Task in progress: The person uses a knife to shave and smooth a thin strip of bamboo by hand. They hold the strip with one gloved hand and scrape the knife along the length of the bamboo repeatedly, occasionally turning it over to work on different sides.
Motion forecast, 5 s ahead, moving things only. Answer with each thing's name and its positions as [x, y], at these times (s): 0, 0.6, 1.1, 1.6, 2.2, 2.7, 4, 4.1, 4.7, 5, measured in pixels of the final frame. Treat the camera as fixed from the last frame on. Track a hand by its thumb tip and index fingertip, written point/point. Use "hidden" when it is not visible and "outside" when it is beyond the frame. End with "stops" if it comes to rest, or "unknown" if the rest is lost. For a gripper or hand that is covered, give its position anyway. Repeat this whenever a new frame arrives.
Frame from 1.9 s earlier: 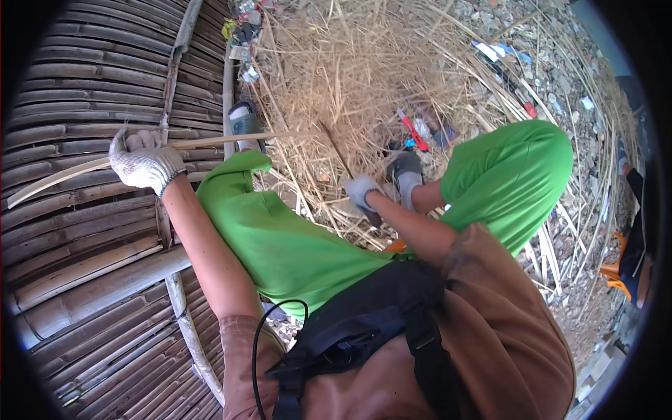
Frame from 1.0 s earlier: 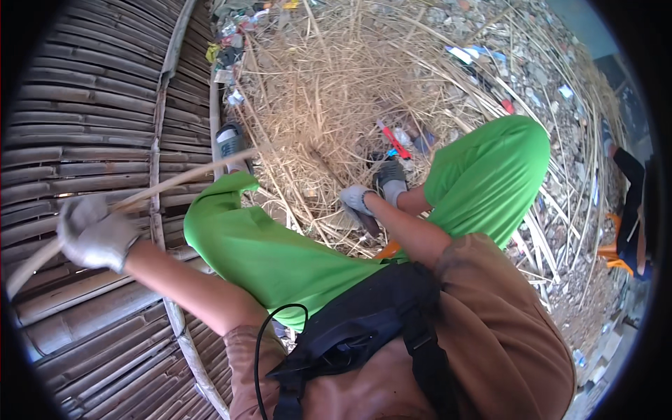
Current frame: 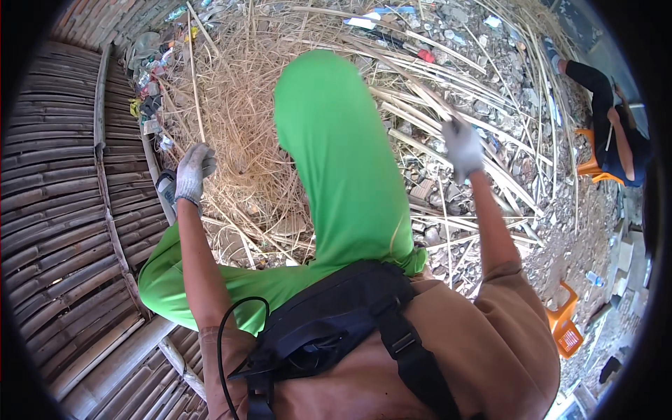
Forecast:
wide flat bamboo strip: [446, 113] [446, 113] [446, 113] [446, 113] [446, 113] [446, 113] [446, 113] [446, 113] [439, 118] [408, 95]
left hand: [202, 147]/[207, 145] [216, 164]/[221, 163] [217, 168]/[221, 168] [222, 173]/[226, 173] [223, 175]/[227, 174] [224, 178]/[227, 178] [227, 180]/[231, 180] [226, 182]/[229, 182] [225, 186]/[227, 187] [222, 172]/[226, 171]
right hand: [446, 123]/[450, 128] [438, 161]/[445, 148] [433, 139]/[438, 129] [433, 141]/[437, 137] [435, 129]/[440, 126] [421, 140]/[429, 135] [424, 139]/[432, 134] [432, 130]/[440, 125] [451, 129]/[456, 124] [440, 117]/[438, 106]

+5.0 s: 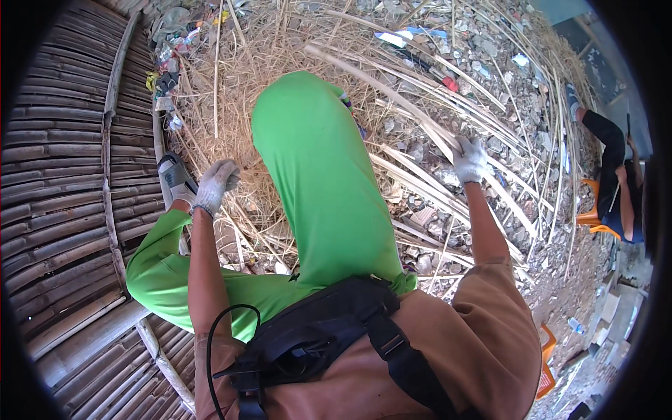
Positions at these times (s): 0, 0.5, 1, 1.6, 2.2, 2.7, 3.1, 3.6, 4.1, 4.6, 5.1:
wide flat bamboo strip: [438, 130] [234, 65] [106, 169] [104, 218] [106, 232] [137, 214] [126, 193] [120, 207] [129, 194] [116, 208] [110, 266]
left hand: [231, 163]/[235, 163] [162, 69]/[176, 56] [28, 216]/[29, 207] [34, 271]/[36, 261] [37, 288]/[37, 276] [31, 265]/[35, 255] [35, 219]/[40, 200] [45, 225]/[49, 207] [42, 233]/[46, 213] [49, 246]/[49, 227] [44, 318]/[36, 281]
right hand: [458, 150]/[457, 138] [336, 69]/[332, 57] [374, 125]/[380, 121] [386, 220]/[398, 206] [392, 221]/[403, 211] [372, 190]/[382, 181] [244, 74]/[246, 59] [249, 228]/[254, 213] [234, 187]/[239, 170] [212, 65]/[233, 51] [366, 198]/[375, 184]

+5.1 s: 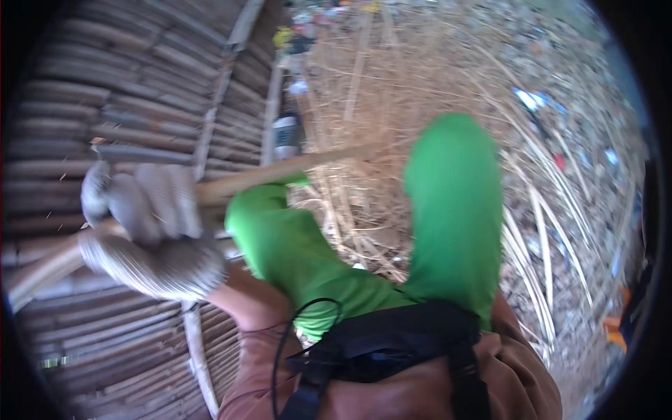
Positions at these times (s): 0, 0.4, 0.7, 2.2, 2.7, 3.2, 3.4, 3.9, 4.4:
long knife with dark curved handle: hidden hidden hidden [591, 185] [500, 148] [433, 189] [430, 188] [331, 185] [333, 182]
wide flat bamboo strip: [205, 193] [301, 230] hidden [210, 189] [197, 167] [182, 161] [170, 151] [185, 168] [208, 173]
left hand: [97, 241]/[115, 168] outside outside [71, 220]/[75, 208] [115, 148]/[142, 150] [146, 140]/[173, 104] [141, 142]/[173, 98] [137, 162]/[167, 121] [135, 179]/[165, 140]
right hand: [465, 237]/[475, 228] [469, 241]/[480, 230] [470, 245]/[482, 231] [588, 184]/[584, 171] [487, 161]/[480, 168] [430, 210]/[435, 207] [426, 215]/[432, 203] [346, 206]/[350, 194] [349, 195]/[356, 194]

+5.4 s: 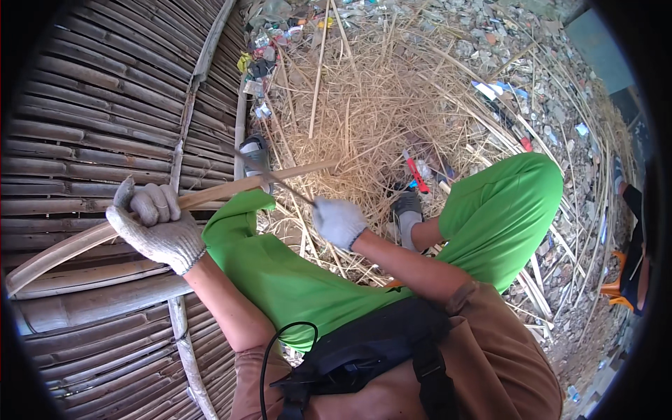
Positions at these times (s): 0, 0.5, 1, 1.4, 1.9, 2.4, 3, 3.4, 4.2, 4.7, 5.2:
long knife with dark curved handle: [299, 196] [352, 197] [364, 194] [346, 203] [317, 157] [220, 106] [226, 123] [219, 166] [219, 157] [247, 151] [277, 146]
wide flat bamboo strip: [173, 204] [164, 198] [168, 195] [173, 195] [157, 189] [200, 89] [213, 109] [214, 147] [207, 133] [211, 108] [162, 156]
left hand: [110, 210]/[129, 175] [112, 197]/[129, 171] [112, 201]/[129, 174] [111, 196]/[130, 168] [117, 178]/[136, 147] [195, 152]/[180, 130] [435, 268]/[439, 237] [411, 314]/[430, 278] [413, 339]/[437, 300] [202, 264]/[174, 209] [114, 144]/[129, 119]
right hand: [325, 212]/[330, 212] [348, 206]/[354, 208] [355, 208]/[359, 208] [354, 212]/[357, 211] [302, 193]/[321, 170] [249, 129]/[261, 117] [254, 134]/[257, 127] [239, 150]/[246, 143] [242, 152]/[255, 143] [252, 142]/[261, 140] [291, 166]/[312, 152]

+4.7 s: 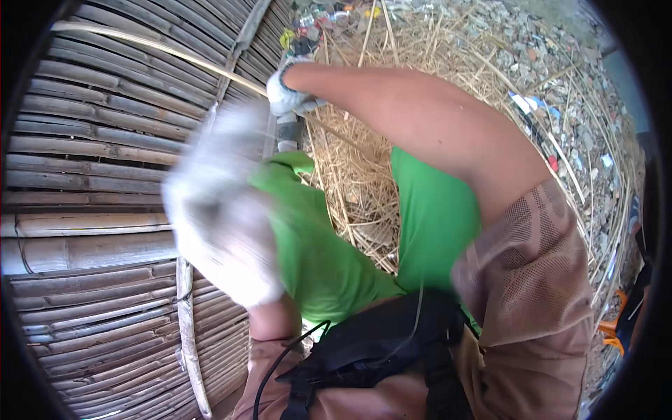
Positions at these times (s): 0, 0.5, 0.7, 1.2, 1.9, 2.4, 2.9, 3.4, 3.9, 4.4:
long knife with dark curved handle: [275, 125] [304, 122] [359, 113] [428, 141] [356, 177] [351, 175] [335, 174] [328, 167] [314, 173] [342, 170]
wide flat bamboo strip: [242, 81] [193, 113] [178, 154] [169, 140] [175, 152] [194, 149] [195, 147] [195, 139] [188, 148] [188, 138]
left hand: [232, 197]/[211, 140] [147, 95]/[164, 74] [114, 140]/[139, 117] [128, 132]/[160, 115] [127, 160]/[163, 125] [128, 160]/[160, 142] [130, 155]/[160, 145] [119, 159]/[156, 123] [124, 170]/[156, 142] [125, 159]/[164, 126]
right hand: [279, 117]/[288, 117] [316, 143]/[338, 133] [384, 123]/[404, 126] [433, 159]/[438, 161] [363, 191]/[368, 196] [349, 190]/[354, 192] [345, 193]/[349, 193] [339, 193]/[345, 193] [333, 196]/[340, 196] [353, 191]/[359, 191]

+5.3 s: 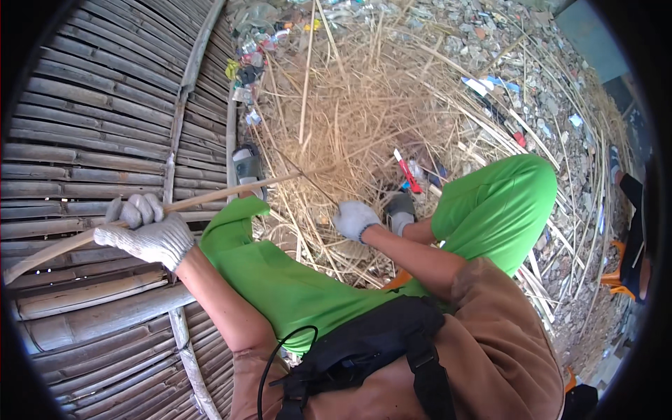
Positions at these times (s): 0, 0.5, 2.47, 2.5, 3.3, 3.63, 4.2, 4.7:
long knife with dark curved handle: [329, 197] [334, 202] [287, 211] [311, 208] [306, 208] [344, 202] [322, 211] [326, 203]
wide flat bamboo strip: [158, 211] [161, 206] [158, 221] [158, 216] [168, 215] [171, 213] [156, 194] [164, 200]
left hand: [93, 237]/[122, 206] [91, 229]/[124, 199] [89, 256]/[123, 222] [89, 254]/[124, 220] [88, 252]/[113, 207] [95, 250]/[117, 204] [103, 207]/[120, 188] [109, 192]/[127, 214]
right hand: [332, 221]/[338, 221] [332, 217]/[338, 219] [293, 225]/[300, 221] [314, 221]/[321, 219] [320, 220]/[325, 217] [343, 224]/[347, 221] [319, 218]/[326, 220] [322, 212]/[329, 217]

